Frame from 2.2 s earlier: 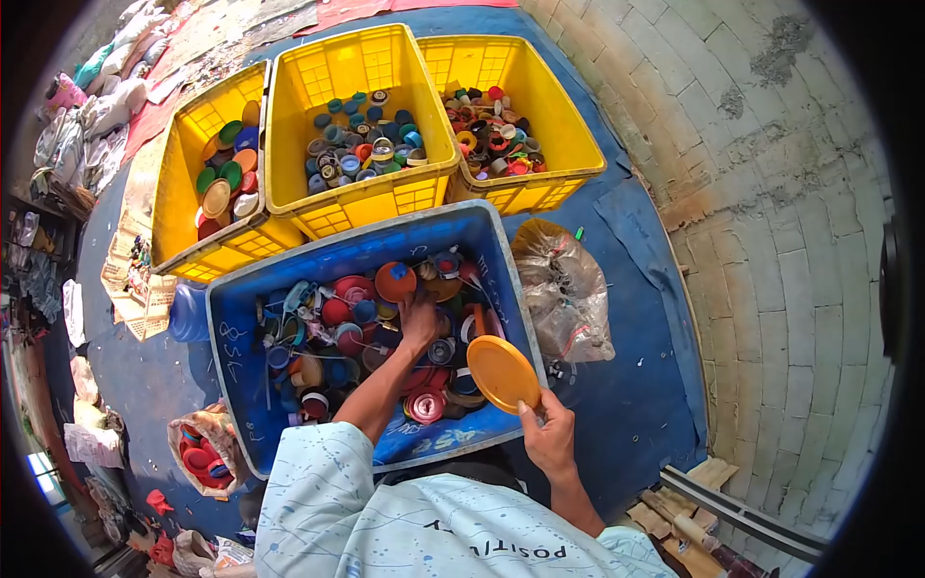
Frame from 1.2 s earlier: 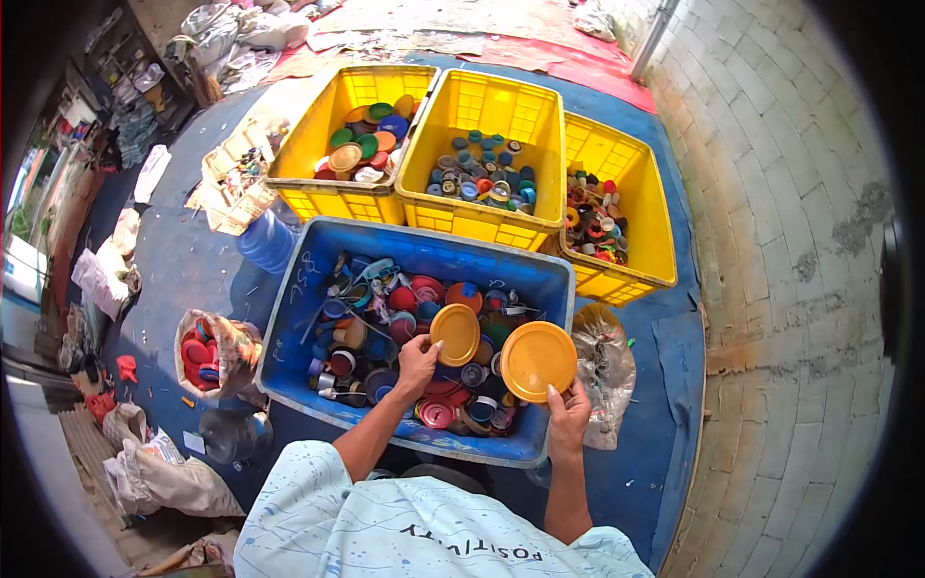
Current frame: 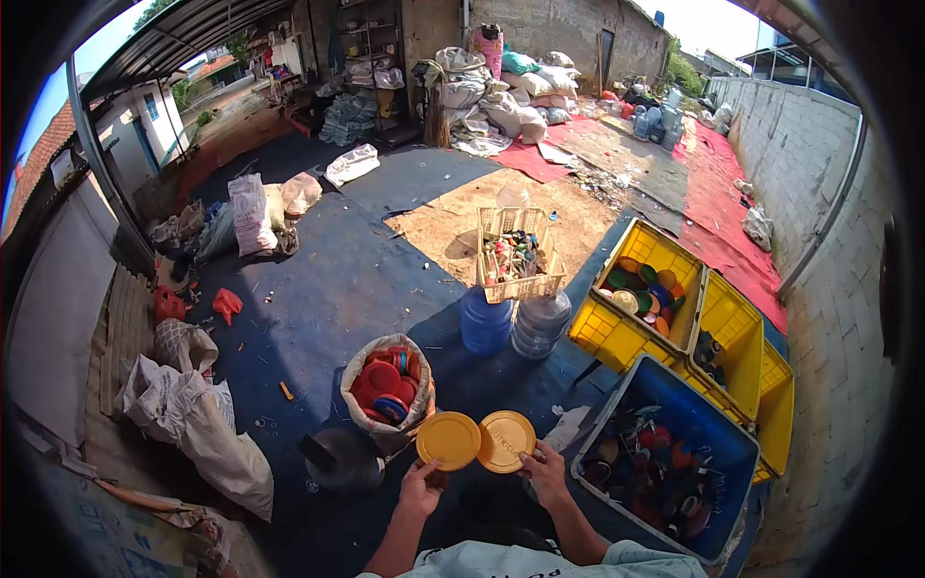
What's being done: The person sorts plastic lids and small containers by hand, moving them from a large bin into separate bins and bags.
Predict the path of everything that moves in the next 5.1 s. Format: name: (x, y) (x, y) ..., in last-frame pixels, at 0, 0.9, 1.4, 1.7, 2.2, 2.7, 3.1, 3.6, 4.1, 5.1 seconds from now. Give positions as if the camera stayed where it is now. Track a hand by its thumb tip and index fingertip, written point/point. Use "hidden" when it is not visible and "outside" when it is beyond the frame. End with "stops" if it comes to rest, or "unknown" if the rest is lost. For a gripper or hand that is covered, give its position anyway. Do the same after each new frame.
orange plastic lid: (506, 441) (601, 387) (650, 345) stops
orange plastic lid: (448, 441) (572, 344) (627, 301) (615, 307) stops
left hand: (434, 461)/(431, 453) (579, 312)/(577, 314) (634, 257)/(631, 264) (622, 283)/(617, 289) (663, 343)/(658, 343) (644, 451)/(634, 455) (662, 473)/(659, 478) (647, 430)/(646, 432) (638, 475)/(638, 474) (661, 484)/(650, 483)
right hand: (522, 455)/(525, 441) (631, 359)/(633, 363) (667, 301)/(666, 306) (631, 310)/(631, 325) (620, 387)/(614, 390) (609, 556)/(592, 557) (667, 525)/(660, 531) (682, 465)/(680, 468) (665, 453)/(663, 456) (731, 487)/(729, 490)

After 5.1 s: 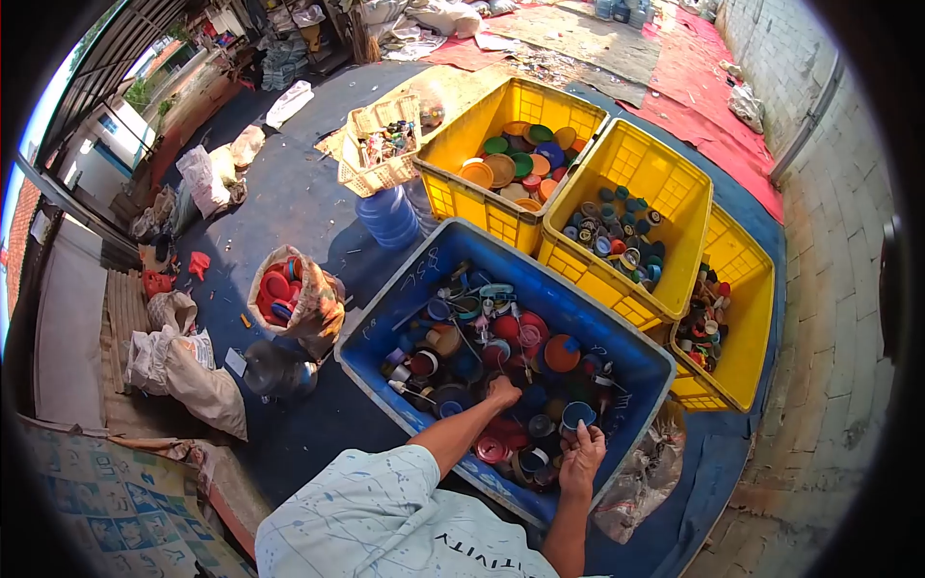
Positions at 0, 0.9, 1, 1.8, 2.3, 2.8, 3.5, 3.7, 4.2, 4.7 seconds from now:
green pump dispenser with white tube: hidden hidden hidden hidden hidden hidden hidden hidden (432, 319) (375, 322)
small pump with thin tube: hidden hidden hidden hidden hidden (460, 332) (474, 358) (481, 360) (493, 354) (488, 345)
left hand: (516, 391)/(507, 386) (529, 393)/(523, 393) (537, 385)/(534, 386) (563, 245)/(560, 254) (415, 325)/(417, 338) (400, 335)/(404, 342) (421, 334)/(408, 319) (422, 331)/(413, 324) (433, 351)/(429, 355) (387, 390)/(396, 393)
right hand: (584, 423)/(590, 426) (599, 437)/(605, 436) (598, 430)/(602, 428) (641, 330)/(639, 328) (496, 388)/(500, 396) (465, 345)/(472, 344) (469, 372)/(474, 372) (475, 376)/(479, 376) (489, 371)/(492, 371) (473, 360)/(472, 356)

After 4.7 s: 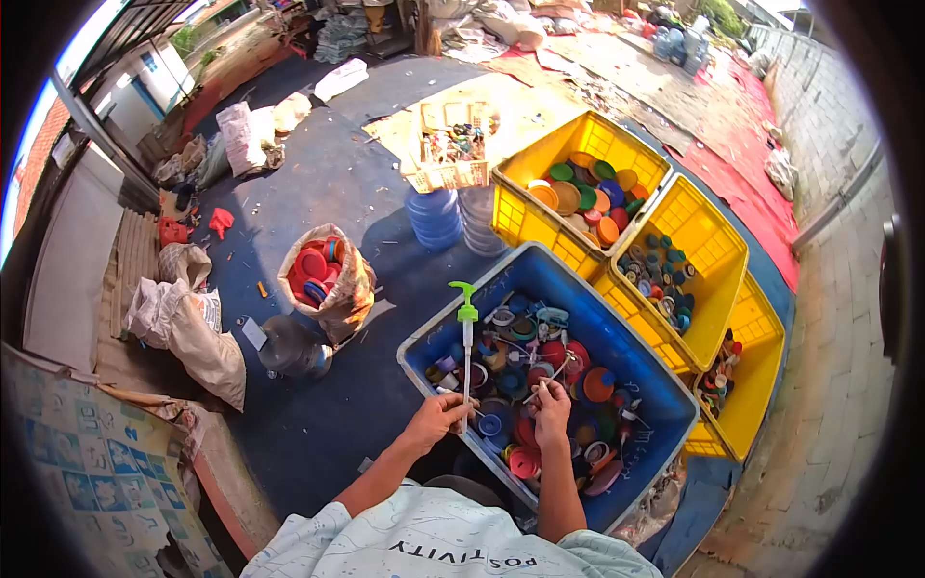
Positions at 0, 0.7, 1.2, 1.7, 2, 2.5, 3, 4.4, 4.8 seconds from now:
green pump dispenser with white tube: (467, 335) (290, 311) (266, 261) (344, 165) (380, 152) (416, 110) hidden hidden hidden
small pump with thin tube: (558, 371) (369, 331) (320, 276) (391, 178) (423, 176) (424, 131) hidden hidden hidden
left hand: (470, 405)/(476, 407) (307, 369)/(317, 369) (277, 309)/(282, 308) (344, 208)/(349, 204) (377, 187)/(382, 186) (405, 129)/(407, 131) (410, 177)/(409, 185) (507, 366)/(506, 369) (497, 344)/(495, 346)
right hand: (543, 383)/(541, 379) (355, 349)/(360, 343) (308, 291)/(315, 289) (379, 193)/(386, 190) (409, 185)/(414, 186) (423, 130)/(435, 133) (408, 209)/(421, 216) (551, 432)/(557, 434) (573, 426)/(585, 428)

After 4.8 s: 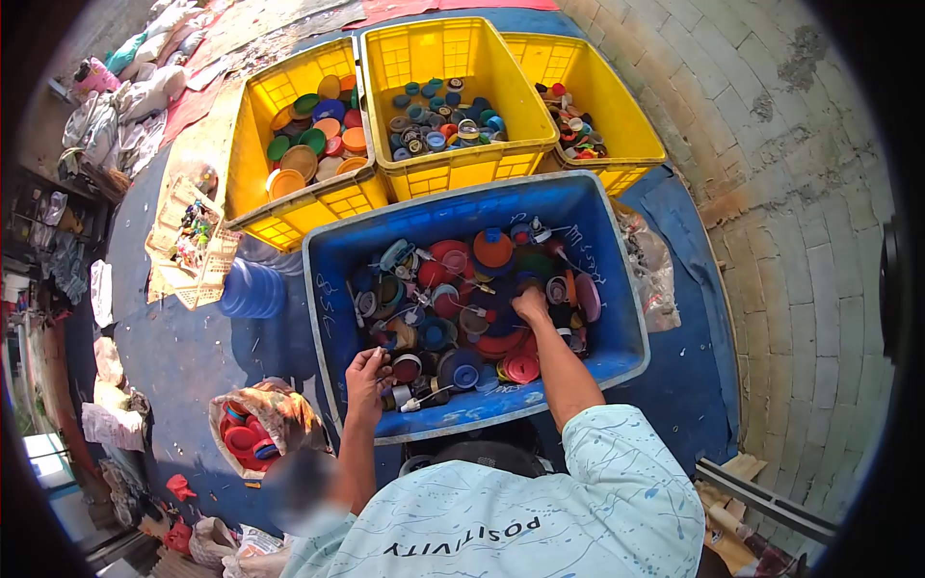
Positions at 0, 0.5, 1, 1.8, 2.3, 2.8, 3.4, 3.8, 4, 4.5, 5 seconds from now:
large dark blue lid: (500, 308) (494, 327) (511, 320) (585, 313) (564, 294) (471, 322) (310, 420) (277, 369) (274, 313) (329, 257) (333, 158)
smaller blue lid: hidden hidden hidden hidden (466, 291) (413, 342) (287, 449) (265, 413) (242, 364) (268, 246) (279, 167)
left hand: (379, 351)/(382, 351) (451, 326)/(451, 327) (459, 294)/(459, 298) (491, 251)/(486, 256) (484, 298)/(473, 297) (396, 416)/(385, 410) (249, 519)/(247, 515) (222, 458)/(218, 452) (191, 397)/(189, 394) (192, 256)/(193, 255) (202, 170)/(210, 173)
right hand: (515, 301)/(525, 289) (505, 308)/(505, 300) (516, 315)/(525, 294) (594, 311)/(604, 293) (598, 283)/(599, 278) (497, 349)/(498, 336) (278, 471)/(280, 469) (235, 402)/(239, 398) (225, 342)/(232, 338) (249, 270)/(258, 265) (236, 188)/(252, 191)

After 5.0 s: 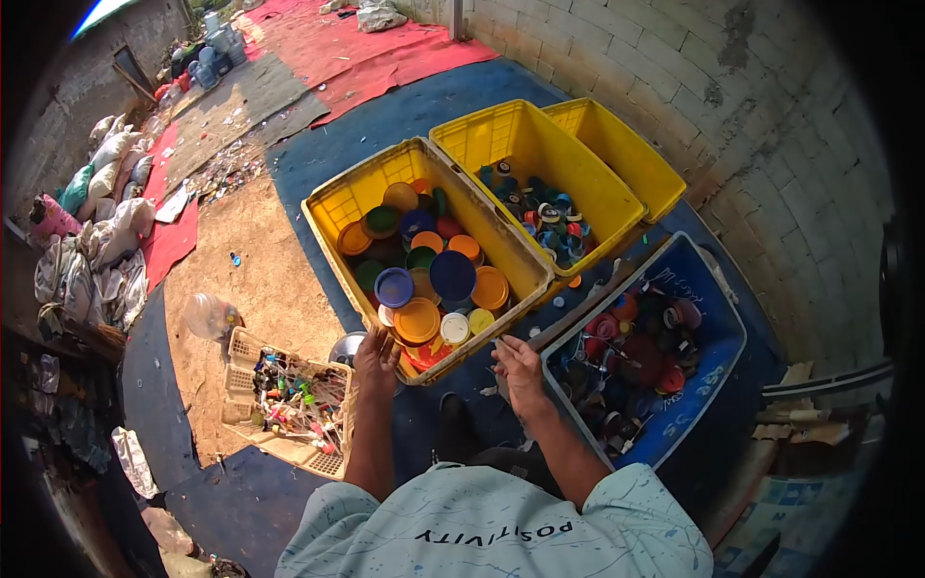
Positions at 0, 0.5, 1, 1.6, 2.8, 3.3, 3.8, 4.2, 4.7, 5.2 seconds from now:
large scuffed red lid: (640, 360) (640, 360) (640, 360) (640, 360) (651, 358) (682, 348) (655, 390) (643, 422) (642, 424) (650, 410)
medium bright red lid: hidden (602, 330) (602, 330) (602, 330) (602, 330) (602, 330) (602, 330) (602, 330) (598, 329) (633, 344)
left hand: (372, 330)/(377, 330) (545, 362)/(541, 379) (648, 445)/(636, 433) (671, 395)/(668, 390) (680, 410)/(675, 409) (669, 385)/(653, 390) (662, 407)/(652, 407) (661, 437)/(649, 439) (659, 441)/(647, 443) (666, 426)/(655, 428)
right hand: (502, 342)/(501, 339) (603, 457)/(590, 455) (702, 524)/(709, 524) (734, 405)/(738, 392) (654, 339)/(648, 326) (695, 333)/(691, 330) (666, 344)/(660, 347) (627, 327)/(621, 323) (614, 324)/(608, 310) (648, 342)/(642, 336)

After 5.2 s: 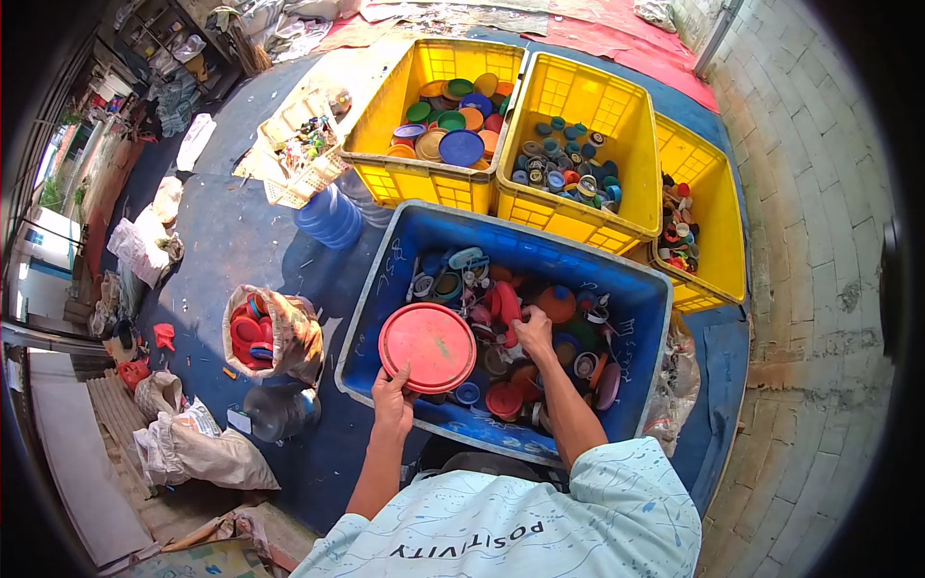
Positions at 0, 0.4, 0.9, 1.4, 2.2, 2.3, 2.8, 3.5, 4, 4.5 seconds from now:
large scuffed red lid: (428, 348) (445, 358) (407, 371) (270, 420) (251, 357) (260, 317) (300, 194) (394, 129) (396, 149) (396, 149)
medium bright red lid: (507, 311) (549, 326) (530, 332) (313, 373) (284, 301) (288, 270) (370, 206) (463, 147) (456, 157) (456, 157)
left hand: (406, 363)/(401, 356) (437, 392)/(422, 376) (386, 427)/(379, 410) (248, 459)/(246, 447) (222, 376)/(223, 369) (231, 334)/(235, 327) (261, 197)/(266, 189) (350, 109)/(352, 111) (357, 120)/(366, 120) (329, 341)/(337, 344)
right hand: (516, 320)/(522, 314) (571, 349)/(578, 348) (541, 377)/(547, 370) (293, 427)/(296, 419) (261, 314)/(285, 289) (265, 277)/(285, 259) (337, 203)/(359, 202) (404, 136)/(413, 142) (337, 195)/(354, 203) (302, 407)/(317, 409)

